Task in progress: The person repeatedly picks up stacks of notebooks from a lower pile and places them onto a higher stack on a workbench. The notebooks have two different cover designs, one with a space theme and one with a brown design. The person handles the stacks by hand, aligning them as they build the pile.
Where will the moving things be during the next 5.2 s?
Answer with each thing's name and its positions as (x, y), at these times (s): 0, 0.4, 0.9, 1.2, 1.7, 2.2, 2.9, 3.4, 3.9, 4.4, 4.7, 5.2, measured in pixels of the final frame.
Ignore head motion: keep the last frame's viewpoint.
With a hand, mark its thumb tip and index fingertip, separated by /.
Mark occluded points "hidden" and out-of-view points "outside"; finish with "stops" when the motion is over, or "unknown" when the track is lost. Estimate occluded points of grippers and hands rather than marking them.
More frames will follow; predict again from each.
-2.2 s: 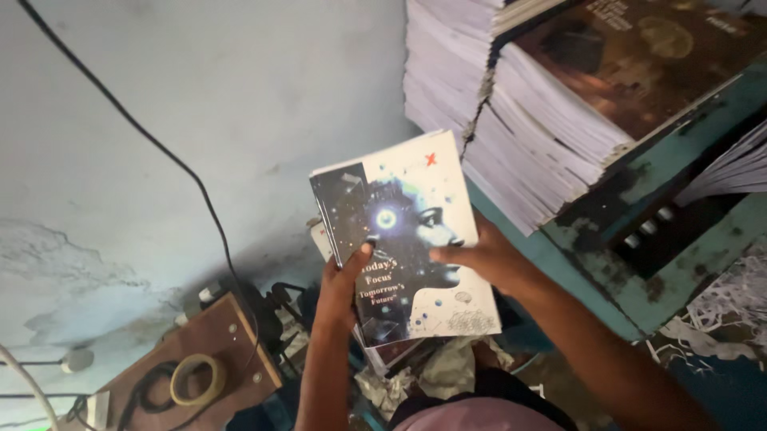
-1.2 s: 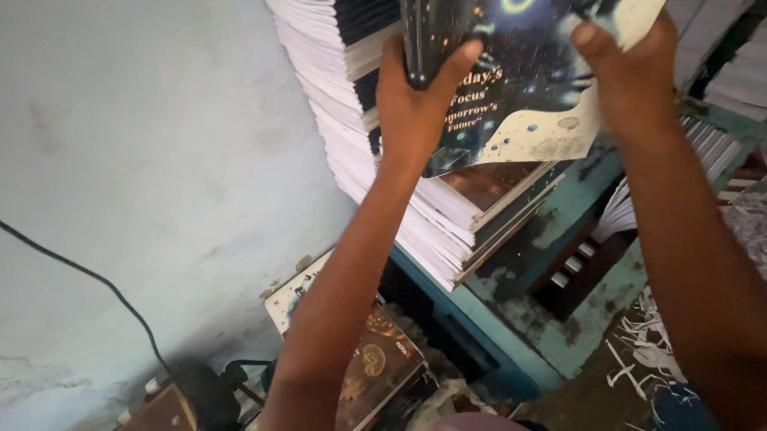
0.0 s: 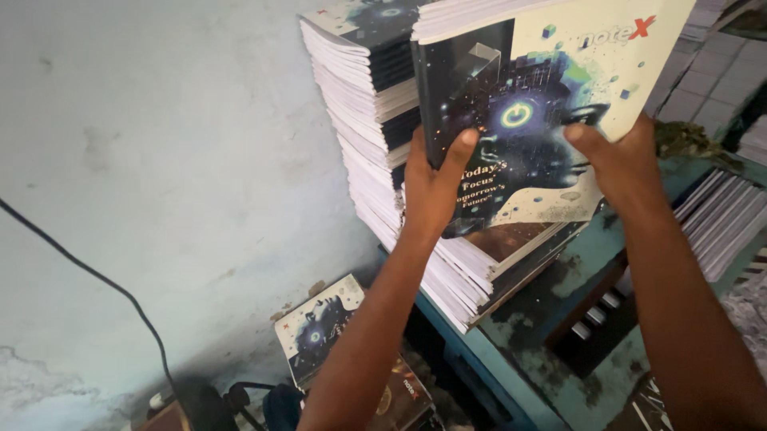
stack of space-themed notebooks: (536, 117) (531, 118) (540, 119) (533, 121) (546, 107) (552, 102) (600, 40) (576, 121) (528, 164) (525, 164) (533, 161) (535, 161)
left hand: (469, 134)/(455, 119) (470, 135)/(451, 131) (495, 100)/(411, 43) unknown
right hand: (568, 130)/(578, 103) (555, 151)/(570, 121) (550, 153)/(569, 116) (548, 153)/(567, 111) (551, 151)/(567, 116) (556, 144)/(573, 102) (677, 69)/(664, 54) (651, 82)/(638, 93) (579, 130)/(577, 128) (570, 122)/(568, 135) (578, 111)/(573, 127) (620, 96)/(605, 115)

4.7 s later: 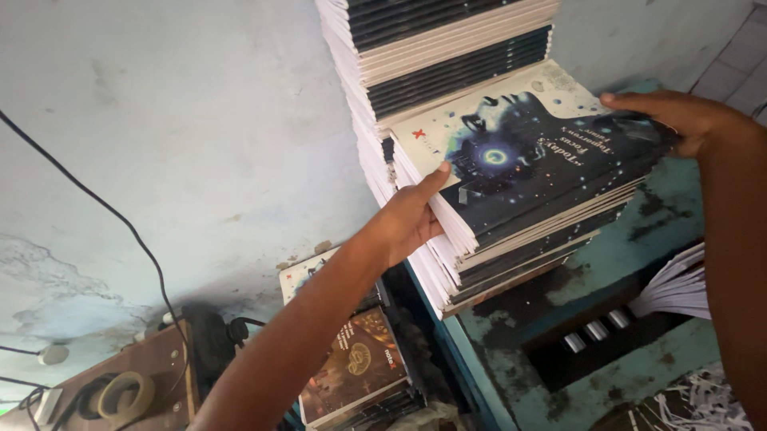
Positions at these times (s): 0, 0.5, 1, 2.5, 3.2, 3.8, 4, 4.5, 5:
stack of space-themed notebooks: (525, 150) (520, 151) (520, 151) (504, 156) (502, 165) stops
left hand: (446, 164)/(466, 176) (424, 152)/(400, 161) (514, 254)/(481, 197) (445, 253)/(429, 197) (318, 315)/(322, 310) (317, 357)/(322, 355) (306, 377)/(314, 376) (315, 394)/(321, 394) (319, 388)/(319, 392)
right hand: (605, 98)/(603, 116) (658, 86)/(640, 107) (703, 108)/(641, 124) (523, 186)/(515, 184) (474, 282)/(498, 239) (385, 348)/(395, 332) (397, 361)/(405, 354) (398, 375)/(404, 376) (400, 380)/(400, 391)

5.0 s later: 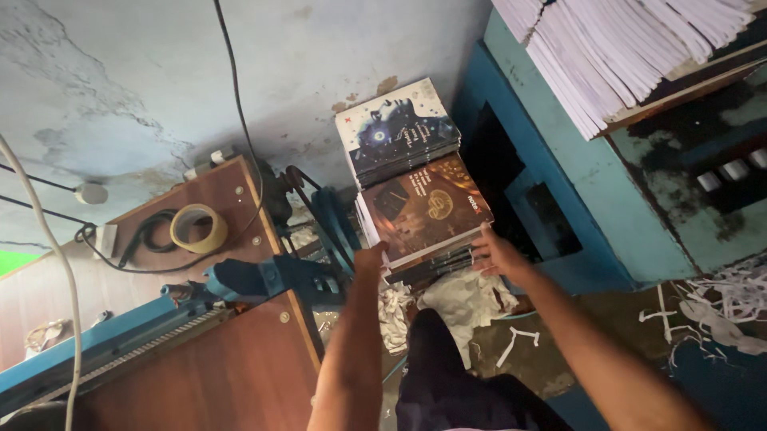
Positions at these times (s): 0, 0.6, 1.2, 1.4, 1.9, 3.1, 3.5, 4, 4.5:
stack of brown notebooks: (425, 212) (427, 212) (432, 217) (444, 222) (459, 233) (460, 160) (464, 140) (545, 59) outside
left hand: (389, 239)/(386, 245) (388, 241)/(384, 246) (407, 254)/(406, 253) (430, 264)/(430, 271) (457, 279)/(458, 289) (403, 157)/(421, 162) (404, 131)/(412, 136) (474, 10)/(470, 21) outside
right hand: (486, 226)/(474, 244) (473, 229)/(463, 251) (472, 240)/(470, 255) (467, 245)/(472, 254) (477, 242)/(472, 245) (492, 171)/(484, 144) (515, 152)/(504, 129) (602, 100)/(607, 50) outside

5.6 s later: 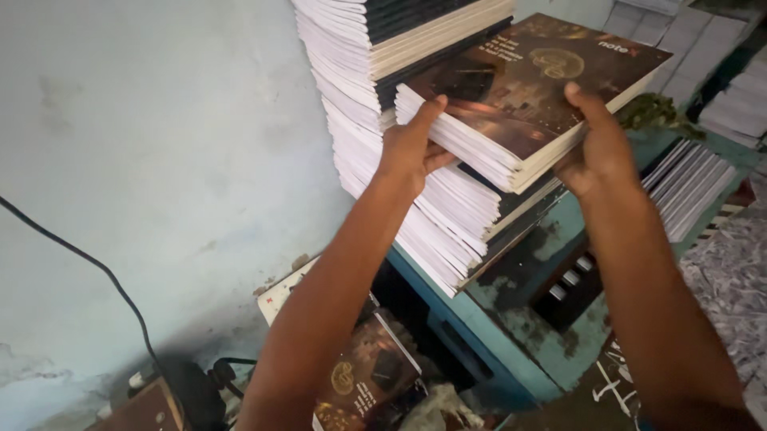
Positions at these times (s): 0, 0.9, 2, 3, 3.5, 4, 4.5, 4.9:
stack of brown notebooks: (533, 93) (526, 96) (533, 103) (498, 139) (498, 139) (498, 139) hidden hidden
left hand: (444, 103)/(444, 114) (444, 109)/(448, 125) (431, 146)/(448, 122) (366, 201)/(380, 173) (310, 263)/(318, 257) (275, 330)/(280, 329) (324, 326)/(318, 318) (336, 328)/(325, 303)
right hand: (573, 88)/(560, 86) (582, 67)/(627, 71) (489, 116)/(495, 59) (506, 113)/(537, 86) (441, 257)/(436, 253) (378, 298)/(380, 294) (382, 323)/(382, 322) (380, 329)/(379, 331)

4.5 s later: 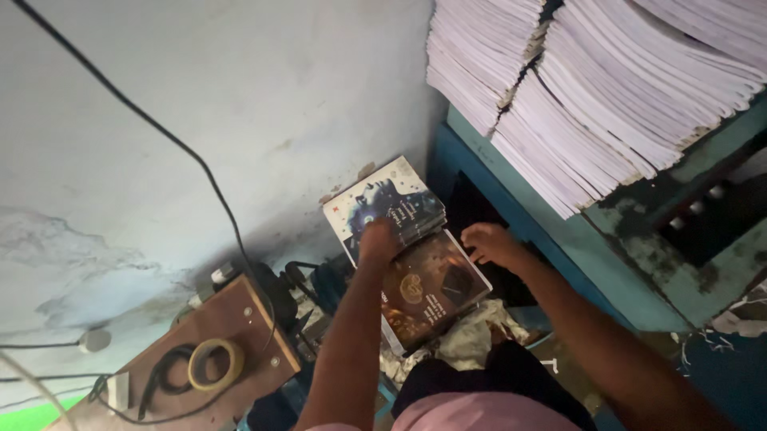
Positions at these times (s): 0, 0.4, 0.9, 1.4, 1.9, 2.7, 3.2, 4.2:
stack of space-themed notebooks: (383, 210) (383, 210) (385, 201) (383, 194) (382, 192) (383, 192) (382, 195) (383, 214)
left hand: (396, 238)/(389, 230) (406, 241)/(394, 216) (394, 240)/(390, 220) (390, 237)/(389, 216) (391, 237)/(390, 217) (387, 231)/(384, 209) (387, 230)/(383, 209) (384, 258)/(384, 238)
right hand: (466, 239)/(464, 238) (460, 244)/(456, 247) (455, 248)/(450, 249) (435, 244)/(432, 233) (426, 240)/(427, 223) (425, 232)/(420, 210) (426, 231)/(422, 213) (453, 217)/(441, 238)

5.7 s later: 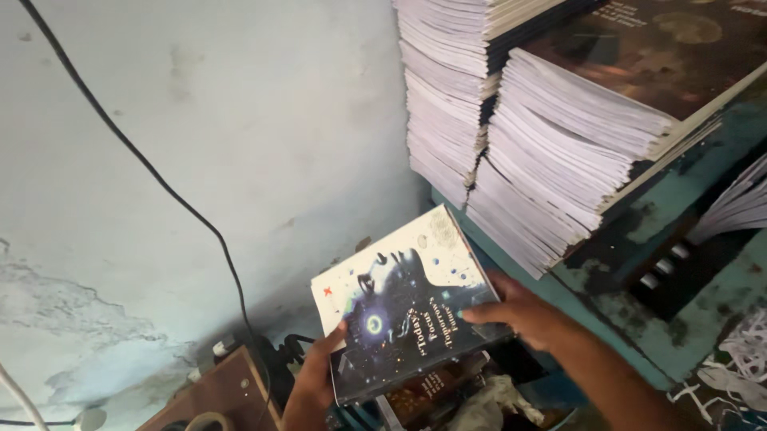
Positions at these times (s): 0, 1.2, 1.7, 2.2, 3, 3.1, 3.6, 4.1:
stack of space-themed notebooks: (410, 305) outside outside outside outside outside outside (650, 4)
left hand: (342, 326)/(358, 325) outside outside outside outside outside outside/(617, 32) (620, 7)/(604, 46)
right hand: (467, 317)/(461, 280) outside outside outside outside outside outside/(694, 13) outside/(684, 13)

